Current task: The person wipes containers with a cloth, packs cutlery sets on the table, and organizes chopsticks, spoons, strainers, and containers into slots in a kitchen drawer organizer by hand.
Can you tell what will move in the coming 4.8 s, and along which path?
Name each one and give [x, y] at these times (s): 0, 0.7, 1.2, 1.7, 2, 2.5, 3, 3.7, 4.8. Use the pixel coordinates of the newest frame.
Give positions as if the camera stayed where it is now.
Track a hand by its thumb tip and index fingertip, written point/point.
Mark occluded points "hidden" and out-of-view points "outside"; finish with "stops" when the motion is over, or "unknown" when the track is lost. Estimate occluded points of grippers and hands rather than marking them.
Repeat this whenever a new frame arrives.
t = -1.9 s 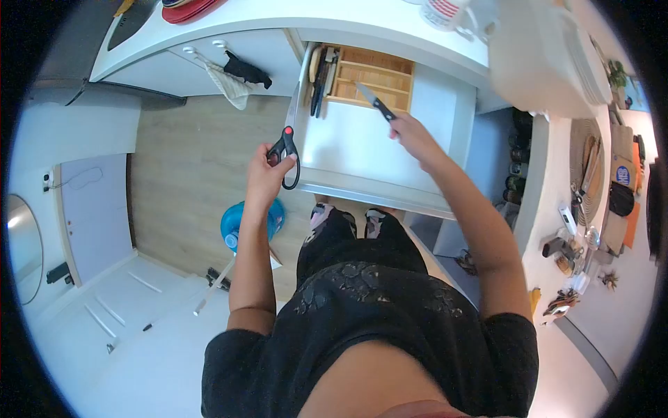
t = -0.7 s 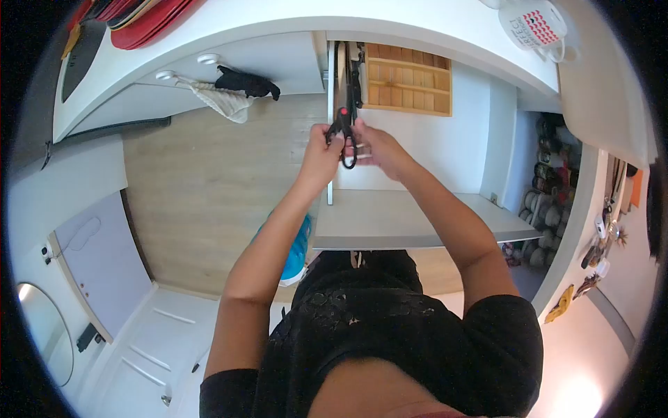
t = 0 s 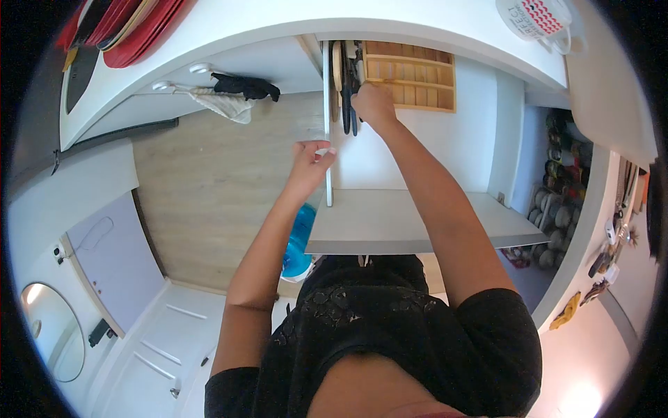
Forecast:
metal tongs with black grips: hidden hidden [636, 202] [636, 202] [631, 176] [636, 270] [383, 97] [418, 159] [618, 234]
left hand: [334, 151]/[326, 146] [353, 133]/[357, 132] [347, 151]/[350, 143] [447, 162]/[444, 154] [516, 241]/[508, 229] [428, 234]/[427, 220] [322, 233]/[326, 218] [432, 180]/[432, 173] [605, 251]/[606, 242]
right hand: [357, 99]/[360, 103] [351, 95]/[354, 88] [448, 150]/[450, 146] [626, 232]/[624, 231] [624, 180]/[634, 170] [617, 301]/[618, 276] [381, 126]/[391, 109] [411, 238]/[438, 187] [621, 224]/[621, 218]

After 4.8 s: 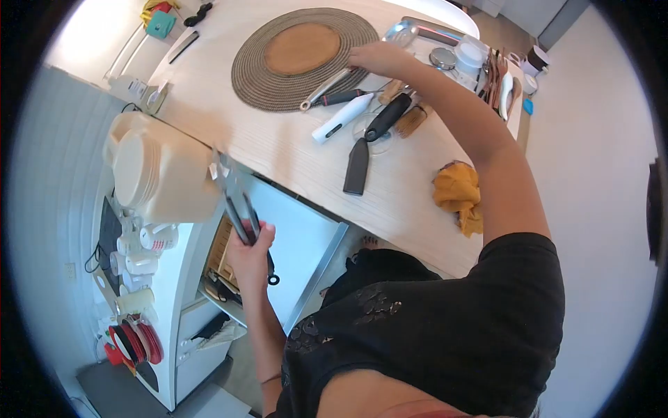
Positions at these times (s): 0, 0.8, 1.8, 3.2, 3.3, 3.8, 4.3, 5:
metal tongs with black grips: [240, 212] [298, 73] [287, 96] stops
long grey plastic container: [432, 31] [431, 29] [396, 119] [426, 189] [430, 184] [402, 208] [265, 268] [288, 252]
bunch of pink and blue spatulas and sticks: [433, 33] [428, 30] [398, 119] [538, 199] [540, 200] [525, 197] [385, 173] [478, 175]
left hand: [268, 224]/[259, 222] [294, 96]/[281, 75] [357, 120]/[392, 135] [411, 249]/[419, 217] [417, 250]/[426, 219] [365, 259]/[398, 233] [267, 318]/[278, 284] [280, 299]/[298, 271]
right hand: [360, 64]/[355, 65] [446, 44]/[437, 24] [432, 125]/[420, 73] [555, 184]/[552, 175] [555, 188]/[553, 178] [530, 186]/[524, 175] [377, 207]/[386, 177] [463, 200]/[471, 180]

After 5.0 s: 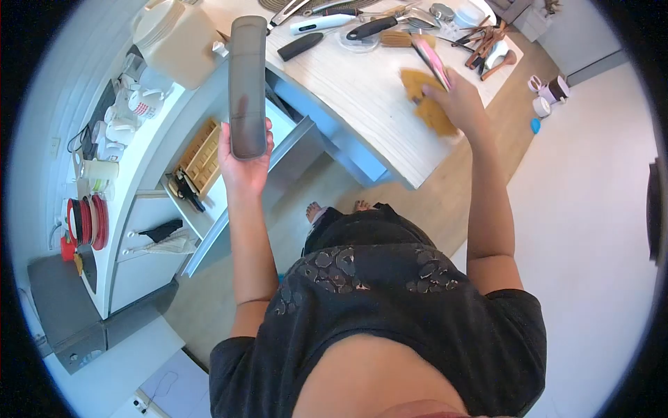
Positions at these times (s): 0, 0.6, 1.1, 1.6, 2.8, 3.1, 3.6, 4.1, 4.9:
long grey plastic container: [247, 88] [249, 78] [268, 58] [274, 69] [320, 66] [398, 62] [458, 80] [474, 60] [484, 90]
bunch of pink and blue spatulas and sticks: [444, 78] [498, 140] [339, 98] [529, 127] [395, 62] stops
yellow cloth: [428, 100] [480, 152] [340, 92] [511, 132] [436, 90] [498, 88] [478, 70] [460, 89] [463, 108]
left hand: [222, 122]/[249, 102] [224, 111]/[250, 96] [235, 92]/[266, 81] [243, 98]/[271, 85] [283, 92]/[319, 89] [356, 77]/[388, 82] [425, 78]/[445, 96] [436, 56]/[459, 69] [450, 78]/[462, 94]
right hand: [423, 88]/[435, 79] [489, 126]/[487, 120] [337, 93]/[325, 81] [516, 110]/[515, 111] [439, 99]/[443, 78] [496, 90]/[504, 75] [467, 75]/[476, 66] [443, 104]/[447, 93] [457, 131]/[451, 118]

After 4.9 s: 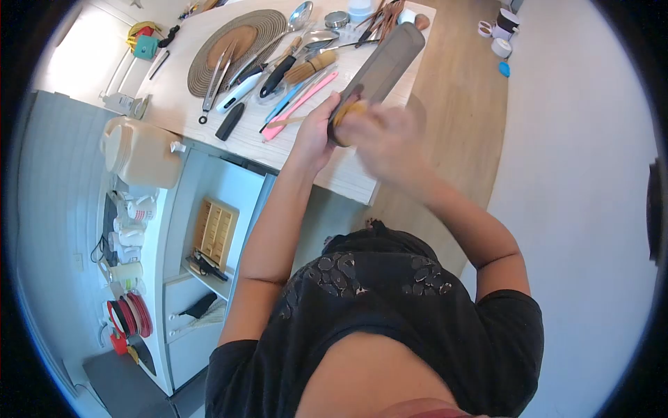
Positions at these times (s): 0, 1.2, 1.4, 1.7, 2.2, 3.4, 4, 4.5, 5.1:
long grey plastic container: [376, 82] [307, 108] [300, 111] [310, 112] [283, 92] [273, 68] [288, 90] [354, 70] [369, 61]
yellow cloth: [352, 117] [296, 65] [290, 68] [296, 54] [283, 70] [338, 109] [390, 147] [386, 123] [379, 89]
left hand: [334, 93]/[359, 98] [223, 78]/[286, 45] [221, 77]/[279, 45] [226, 73]/[284, 40] [199, 74]/[275, 31] [156, 78]/[220, 20] [187, 44]/[225, 35] [258, 66]/[283, 50] [250, 102]/[277, 79]
right hand: [361, 140]/[348, 132] [315, 92]/[305, 77] [300, 103]/[293, 90] [293, 74]/[288, 69] [279, 98]/[278, 90] [331, 123]/[327, 109] [354, 146]/[345, 130] [290, 46]/[302, 32] [285, 95]/[293, 89]

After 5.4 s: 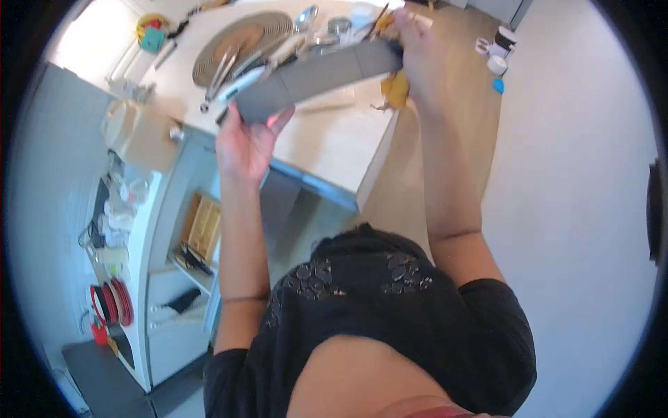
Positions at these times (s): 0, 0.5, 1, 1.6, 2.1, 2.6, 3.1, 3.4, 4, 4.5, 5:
long grey plastic container: [316, 76] [282, 158] [304, 138] [306, 139] [306, 139] [306, 139] [292, 140] [303, 133] [299, 134] [283, 125] [274, 124]
bunch of pink and blue spatulas and sticks: [277, 103] [277, 103] [275, 104] [268, 98] [275, 98] [282, 124] [272, 134] [290, 130] [296, 136] [288, 128] [293, 132]
yellow cloth: [396, 84] [386, 77] [356, 78] stops
left hand: [228, 102]/[257, 84] [246, 180]/[220, 146] [269, 172]/[260, 139] [236, 125]/[237, 118] [226, 134]/[230, 130] [235, 141]/[233, 131] [265, 168]/[255, 130] [264, 167]/[260, 142] [264, 162]/[258, 144] [255, 154]/[241, 130] [228, 113]/[217, 101]
right hand: [397, 19]/[390, 35] [343, 62]/[354, 62] [320, 106]/[321, 99] [305, 91]/[286, 84] [305, 91]/[299, 90] [319, 115]/[310, 115] [306, 115]/[290, 111] [348, 103]/[339, 97] [334, 113]/[336, 110] [326, 103]/[326, 99] [291, 66]/[292, 63]

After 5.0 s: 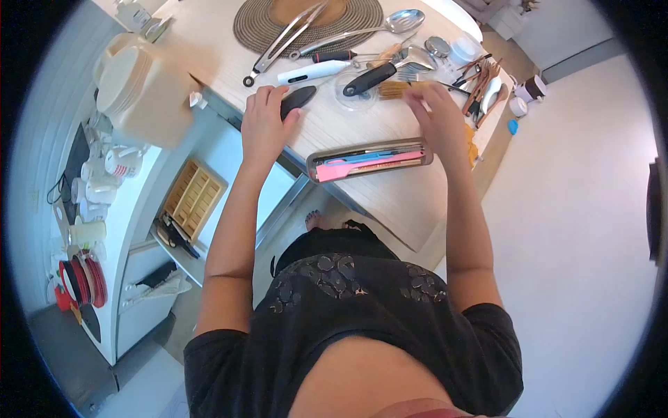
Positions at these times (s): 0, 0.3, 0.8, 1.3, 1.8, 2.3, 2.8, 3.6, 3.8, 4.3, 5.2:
bunch of pink and blue spatulas and sticks: [369, 162] [369, 162] [369, 162] [369, 162] [369, 162] [369, 162] [373, 166] [357, 187] [364, 178] [383, 157] hidden
white milk frother: [314, 71] [314, 71] [307, 73] [322, 113] [341, 166] [349, 164] [355, 173] [352, 183] [352, 183] [366, 180] [359, 191]
black milk frother: [294, 101] [294, 101] [300, 101] [289, 95] [270, 107] [298, 130] [346, 151] [332, 149] [345, 156] [352, 169] [339, 172]
black probe thermometer with red ring: [333, 55] [333, 55] [301, 61] outside [352, 177] [412, 144] [420, 170] [385, 159] [386, 154] [423, 142] [350, 179]
left hand: [295, 111]/[285, 89] [295, 112]/[285, 93] [301, 110]/[289, 90] [288, 106]/[275, 90] [270, 116]/[260, 106] [298, 142]/[289, 126] [346, 159]/[345, 143] [325, 155]/[326, 148] [342, 166]/[341, 153] [363, 205]/[345, 158] [363, 207]/[338, 167]
right hand: [411, 99]/[411, 95] [347, 51]/[342, 43] [312, 62]/[306, 48] [325, 1]/outside [372, 177]/[349, 155] [408, 163]/[406, 147] [417, 176]/[427, 160] [385, 171]/[375, 153] [387, 168]/[380, 151] [417, 154]/[415, 135] [368, 184]/[357, 167]

